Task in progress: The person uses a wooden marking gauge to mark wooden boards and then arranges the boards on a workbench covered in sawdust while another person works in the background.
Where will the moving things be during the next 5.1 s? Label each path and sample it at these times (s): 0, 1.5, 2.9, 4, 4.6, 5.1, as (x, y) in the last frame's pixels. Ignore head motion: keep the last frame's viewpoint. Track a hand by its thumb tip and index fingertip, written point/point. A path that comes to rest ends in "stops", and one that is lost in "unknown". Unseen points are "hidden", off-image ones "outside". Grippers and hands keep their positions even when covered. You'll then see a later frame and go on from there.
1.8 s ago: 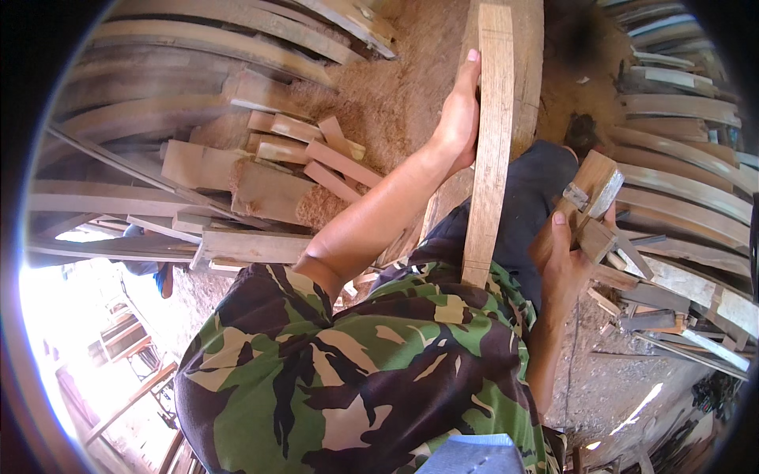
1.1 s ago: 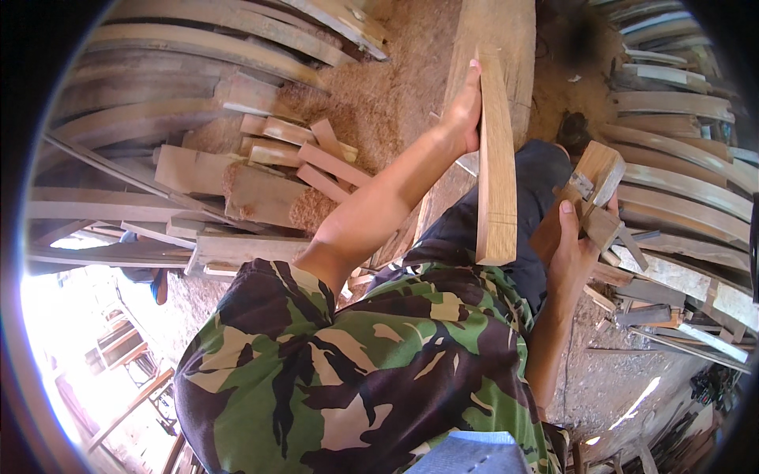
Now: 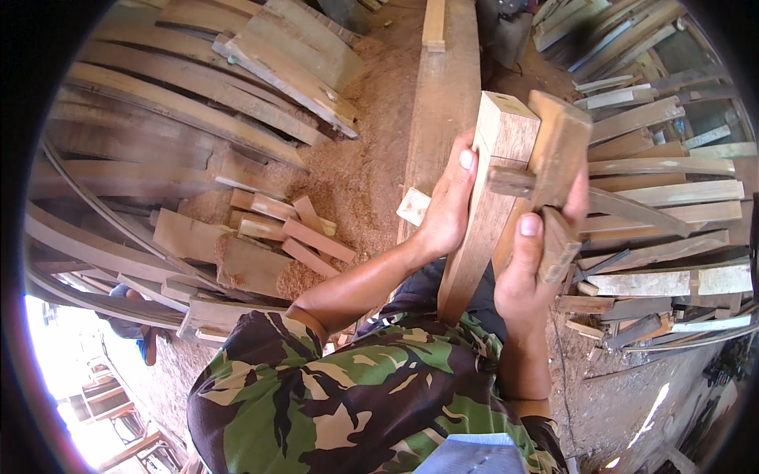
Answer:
curved wooden board: (484, 211) (497, 225) (488, 221) (480, 216) (475, 214) (471, 212)
wooden marking gauge: (549, 184) (553, 202) (543, 195) (528, 183) (523, 179) (516, 172)
left hand: (465, 148)/(488, 124) (486, 166)/(504, 146) (469, 156)/(503, 151) (457, 154)/(494, 151) (459, 151)/(491, 145) (450, 148)/(489, 146)
right hand: (530, 212)/(578, 154) (528, 225)/(575, 183) (514, 216)/(564, 171) (498, 205)/(548, 156) (494, 196)/(541, 152) (486, 191)/(534, 143)

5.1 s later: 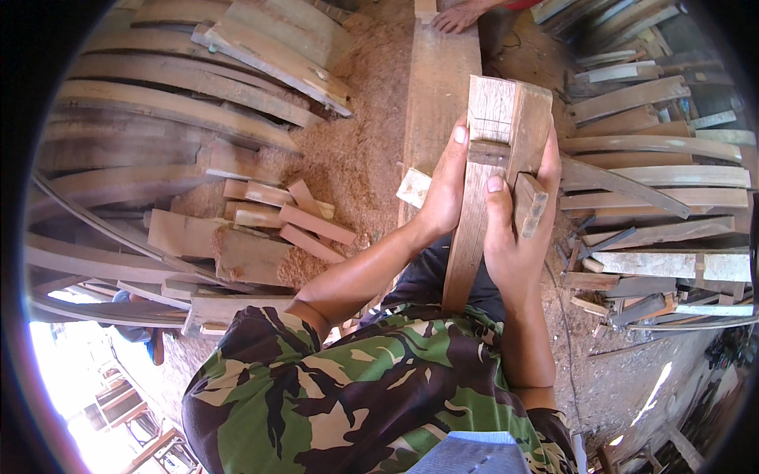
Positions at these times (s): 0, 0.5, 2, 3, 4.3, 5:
curved wooden board: (477, 197) (433, 182) (428, 172) (433, 175) stops
wooden marking gauge: (529, 156) (518, 125) (523, 116) (516, 119) stops
left hand: (452, 127)/(494, 124) (393, 123)/(439, 140) (383, 104)/(430, 131) (391, 101)/(437, 135) stops
right hand: (496, 178)/(548, 123) (538, 122)/(502, 96) (499, 138)/(538, 94) (494, 141)/(530, 93) stops

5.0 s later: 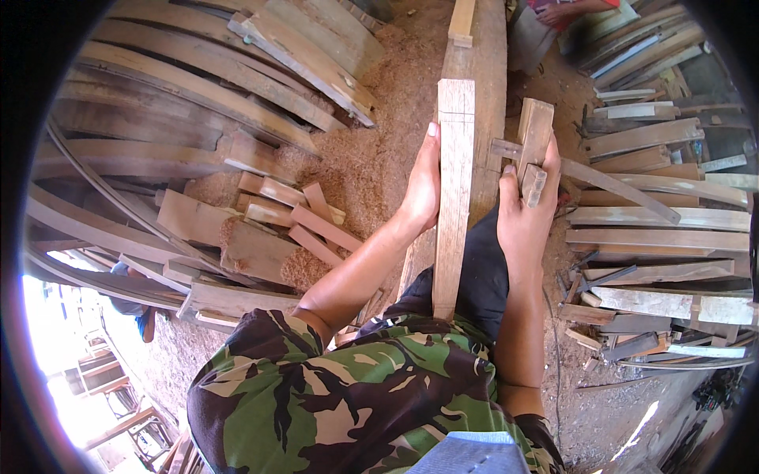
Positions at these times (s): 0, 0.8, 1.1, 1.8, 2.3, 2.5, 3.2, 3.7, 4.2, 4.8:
curved wooden board: (454, 197) (438, 195) (447, 194) (450, 197) (452, 193) (448, 197) (442, 195) (445, 198) (454, 197) (497, 212)
wooden marking gauge: (533, 152) (523, 161) (523, 162) (520, 161) (520, 160) (517, 162) (521, 162) (530, 164) (538, 172) (580, 223)
left hand: (426, 122)/(463, 157) (414, 132)/(447, 153) (423, 130)/(456, 152) (429, 129)/(460, 153) (430, 126)/(459, 151) (425, 130)/(453, 155) (421, 131)/(452, 152) (422, 133)/(453, 150) (431, 127)/(464, 144) (504, 147)/(508, 138)
right hand: (512, 173)/(550, 130) (511, 171)/(533, 152) (511, 173)/(533, 153) (508, 172)/(530, 153) (507, 170)/(530, 153) (506, 171)/(529, 152) (511, 171)/(535, 157) (514, 170)/(538, 158) (524, 177)/(550, 157) (562, 235)/(598, 211)

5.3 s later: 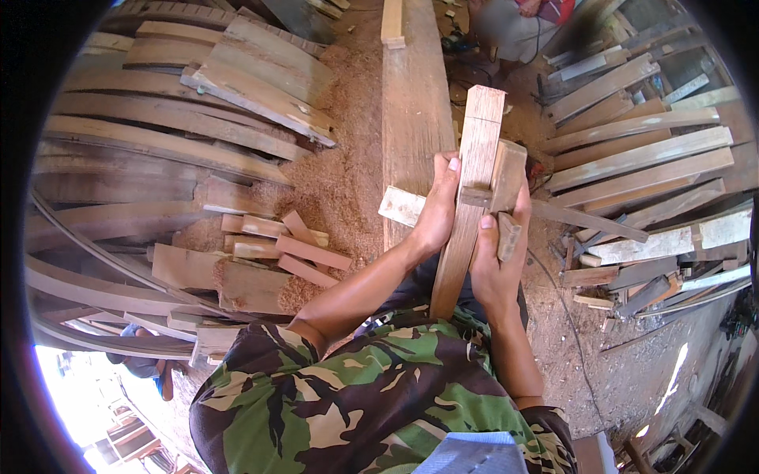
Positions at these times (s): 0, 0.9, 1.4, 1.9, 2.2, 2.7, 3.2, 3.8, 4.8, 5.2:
curved wooden board: (468, 211) (459, 210) (463, 201) (447, 199) (453, 212) (454, 208) (448, 212) (443, 213) (447, 206) (456, 209)
wooden marking gauge: (505, 197) (497, 186) (497, 214) (477, 213) (491, 187) (484, 224) (479, 219) (473, 196) (478, 212) (495, 164)
left hand: (447, 158)/(469, 159) (440, 168)/(459, 170) (441, 149)/(451, 111) (421, 80)/(448, 94) (436, 89)/(463, 110) (434, 90)/(459, 111) (431, 98)/(454, 118) (416, 91)/(435, 108) (433, 97)/(446, 114) (439, 97)/(454, 113)
right hand: (486, 217)/(519, 174) (479, 206)/(512, 165) (475, 233)/(506, 191) (462, 229)/(494, 184) (474, 204)/(505, 160) (467, 239)/(496, 196) (467, 229)/(496, 186) (462, 210)/(488, 167) (465, 226)/(490, 185) (476, 189)/(506, 148)

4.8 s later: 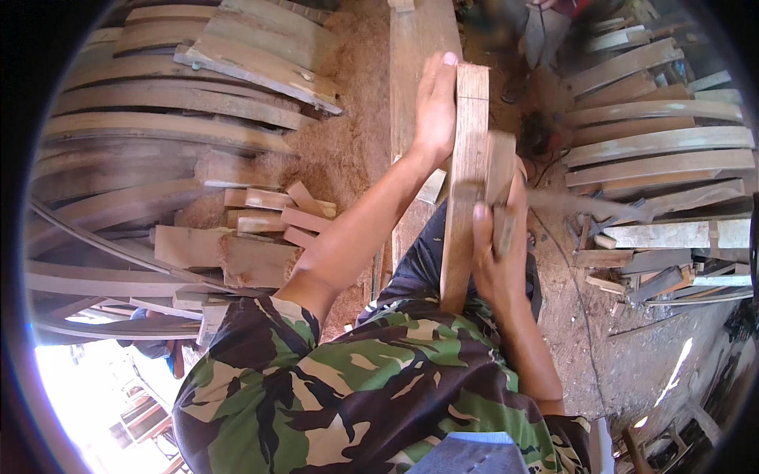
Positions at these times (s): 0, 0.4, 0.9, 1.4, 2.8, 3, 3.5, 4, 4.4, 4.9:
curved wooden board: (464, 180) (480, 188) (486, 193) (484, 193) (485, 199) (482, 196) (485, 195) (476, 195) (466, 190) (433, 121)
wooden marking gauge: (499, 190) (521, 137) (522, 150) (613, 185) (517, 203) (513, 198) (518, 178) (605, 197) (573, 207) (550, 204)
left hand: (449, 59)/(464, 78) (456, 59)/(474, 77) (463, 57)/(480, 76) (457, 52)/(476, 74) (469, 52)/(494, 77) (464, 52)/(487, 74) (466, 55)/(485, 76) (460, 56)/(473, 70) (448, 61)/(464, 68) (416, 53)/(388, 46)
right hand: (484, 206)/(514, 161) (498, 165)/(534, 120) (502, 172)/(535, 129) (624, 194)/(643, 171) (502, 217)/(539, 167) (503, 208)/(538, 160) (502, 191)/(535, 147) (606, 202)/(627, 181) (560, 232)/(596, 208) (539, 237)/(574, 202)

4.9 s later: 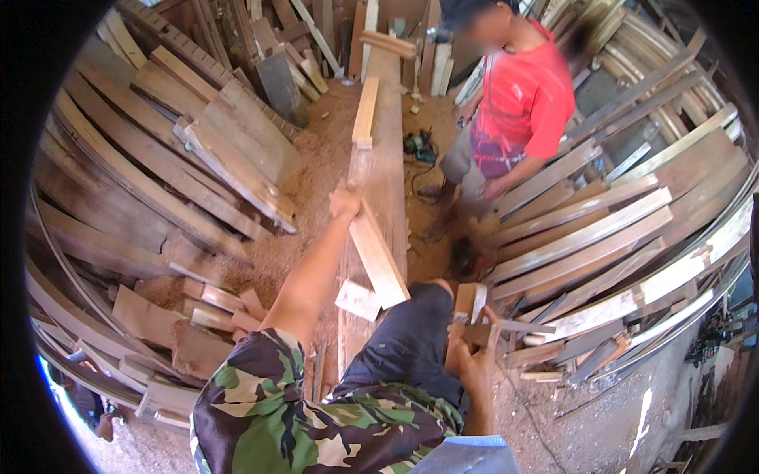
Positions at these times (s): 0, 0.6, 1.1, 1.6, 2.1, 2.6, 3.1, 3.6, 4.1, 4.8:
curved wooden board: (375, 251) (334, 225) stops
wooden marking gauge: (467, 314) (399, 261) (289, 245) (310, 248) (333, 255) (353, 255) (361, 260) (414, 268) (429, 264) (521, 317)
small pale wooden block: (358, 300) (354, 299) (351, 298) (362, 261) (382, 267) (443, 268) (516, 279) (511, 360) hidden hidden
left hand: (367, 189)/(345, 179) (372, 256)/(396, 248) (278, 246)/(292, 241) (285, 244)/(301, 238) (313, 250)/(331, 247) (327, 250)/(346, 247) (356, 260)/(373, 259) (371, 258)/(392, 254) (398, 257)/(413, 245) (427, 232)/(394, 212)
right hand: (460, 340)/(487, 310) (399, 283)/(409, 266) (366, 311)/(367, 271) (429, 274)/(444, 241) (421, 292)/(429, 252) (439, 290)/(448, 255) (493, 302)/(494, 271) (505, 366)/(508, 364) (487, 408)/(494, 411) (523, 331)/(520, 305)

